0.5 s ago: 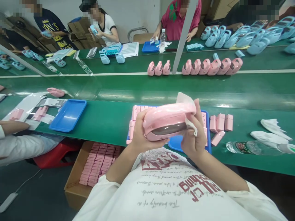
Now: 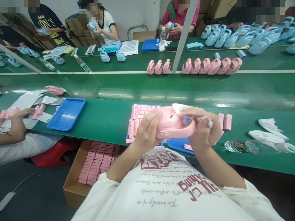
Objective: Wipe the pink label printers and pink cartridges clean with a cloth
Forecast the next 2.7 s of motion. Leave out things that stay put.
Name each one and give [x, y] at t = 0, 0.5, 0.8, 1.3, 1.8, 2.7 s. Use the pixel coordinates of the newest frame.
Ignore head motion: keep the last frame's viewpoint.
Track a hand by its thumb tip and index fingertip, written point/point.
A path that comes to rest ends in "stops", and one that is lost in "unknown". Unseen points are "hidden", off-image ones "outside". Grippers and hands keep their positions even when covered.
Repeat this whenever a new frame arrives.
pink label printer: [171, 123] [171, 123] [168, 122] [167, 122] [165, 118] [163, 115]
white cloth: [188, 112] [178, 104] [179, 109] [180, 118] [182, 127] [176, 112]
left hand: [171, 134]/[162, 113] [174, 137]/[160, 116] [175, 136]/[155, 114] [177, 136]/[155, 115] [166, 132]/[154, 109] [153, 113]/[165, 115]
right hand: [200, 122]/[187, 117] [195, 109]/[185, 104] [183, 109]/[171, 110] [180, 108]/[172, 112] [174, 108]/[170, 112] [168, 133]/[162, 120]

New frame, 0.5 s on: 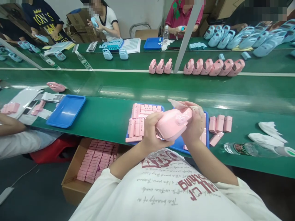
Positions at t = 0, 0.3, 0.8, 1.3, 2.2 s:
pink label printer: [172, 123] [170, 122] [168, 122] [166, 119] [164, 115]
white cloth: [180, 104] [181, 110] [182, 119] [183, 128] [178, 113]
left hand: [175, 138]/[162, 116] [176, 137]/[157, 114] [178, 137]/[156, 115] [167, 133]/[155, 109] [154, 113]/[166, 115]
right hand: [197, 110]/[187, 105] [185, 110]/[172, 110] [182, 109]/[173, 112] [175, 108]/[171, 112] [170, 134]/[164, 120]

